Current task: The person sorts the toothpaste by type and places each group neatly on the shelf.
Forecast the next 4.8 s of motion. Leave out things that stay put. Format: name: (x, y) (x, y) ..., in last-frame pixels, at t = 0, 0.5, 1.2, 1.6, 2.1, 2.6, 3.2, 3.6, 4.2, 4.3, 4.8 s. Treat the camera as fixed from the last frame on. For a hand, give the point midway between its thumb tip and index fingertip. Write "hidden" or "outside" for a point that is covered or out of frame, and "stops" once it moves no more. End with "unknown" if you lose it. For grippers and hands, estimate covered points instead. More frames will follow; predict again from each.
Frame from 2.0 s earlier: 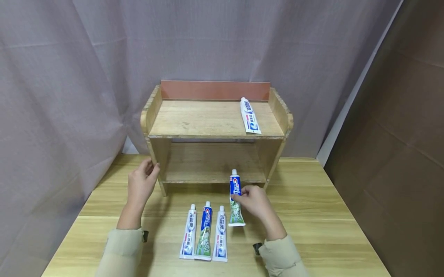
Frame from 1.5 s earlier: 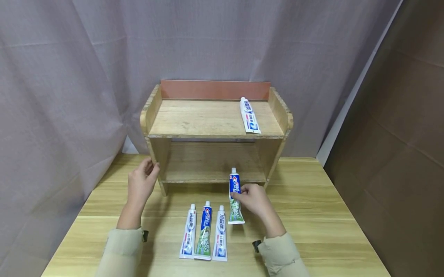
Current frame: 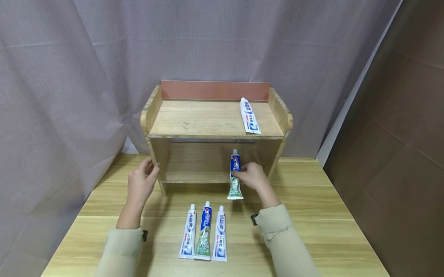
blue and green toothpaste tube: (235, 175) (237, 167) (239, 163) stops
right hand: (243, 174) (245, 166) (246, 162) (247, 161) (247, 161) (248, 158) (249, 164) (250, 169) (252, 173) (252, 174) (251, 182)

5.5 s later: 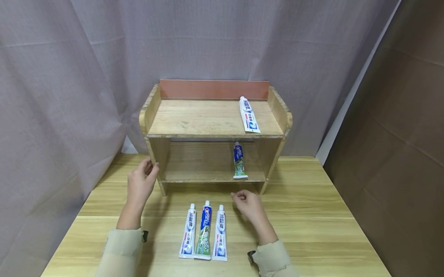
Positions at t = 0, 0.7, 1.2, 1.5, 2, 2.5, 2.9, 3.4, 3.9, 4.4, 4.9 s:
white toothpaste tube: (221, 233) (221, 233) (221, 233) (221, 233) (220, 234) (221, 234) (222, 232) (223, 227) (223, 224) (223, 217) (223, 214)
right hand: (241, 195) (238, 201) (231, 214) (230, 220) (229, 226) (227, 227) (228, 225) (228, 219) (229, 215) (229, 209) (229, 206)

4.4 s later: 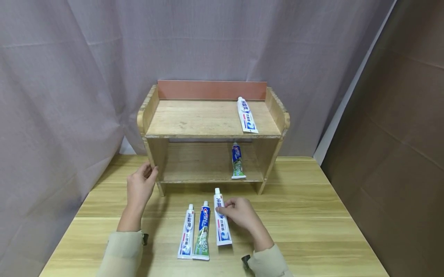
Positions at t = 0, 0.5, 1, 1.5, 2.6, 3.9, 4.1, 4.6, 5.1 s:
white toothpaste tube: (221, 217) (221, 214) (220, 211) (220, 209) (220, 201) (213, 182) (213, 177) (214, 164) (215, 148)
right hand: (227, 209) (227, 206) (226, 202) (226, 200) (226, 193) (219, 174) (220, 169) (220, 157) (221, 141)

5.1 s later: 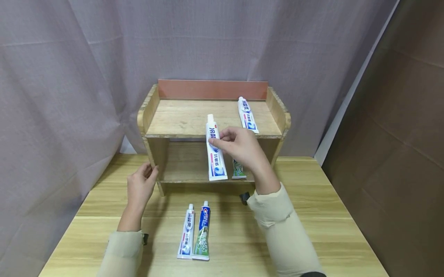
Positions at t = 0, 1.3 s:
white toothpaste tube: (215, 148) (210, 112)
right hand: (221, 141) (218, 105)

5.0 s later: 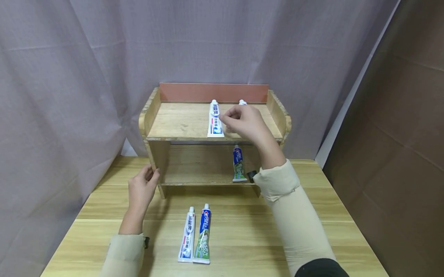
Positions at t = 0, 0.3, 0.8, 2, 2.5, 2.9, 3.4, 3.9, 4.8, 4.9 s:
right hand: (230, 119) (231, 122) (232, 127) (233, 147) (233, 164) (229, 180) (224, 202) (220, 212) (215, 223) (215, 223)

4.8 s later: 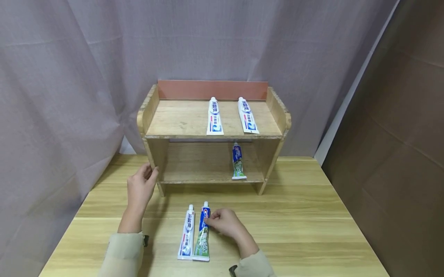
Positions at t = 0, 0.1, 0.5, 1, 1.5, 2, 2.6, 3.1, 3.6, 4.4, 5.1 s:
blue and green toothpaste tube: (203, 232) (203, 232) (204, 232) (204, 232) (204, 232) (203, 231) (204, 231) (204, 231) (206, 230) (208, 220) (209, 216)
right hand: (215, 221) (215, 221) (214, 223) (214, 224) (213, 225) (212, 225) (213, 225) (213, 224) (215, 223) (217, 214) (218, 211)

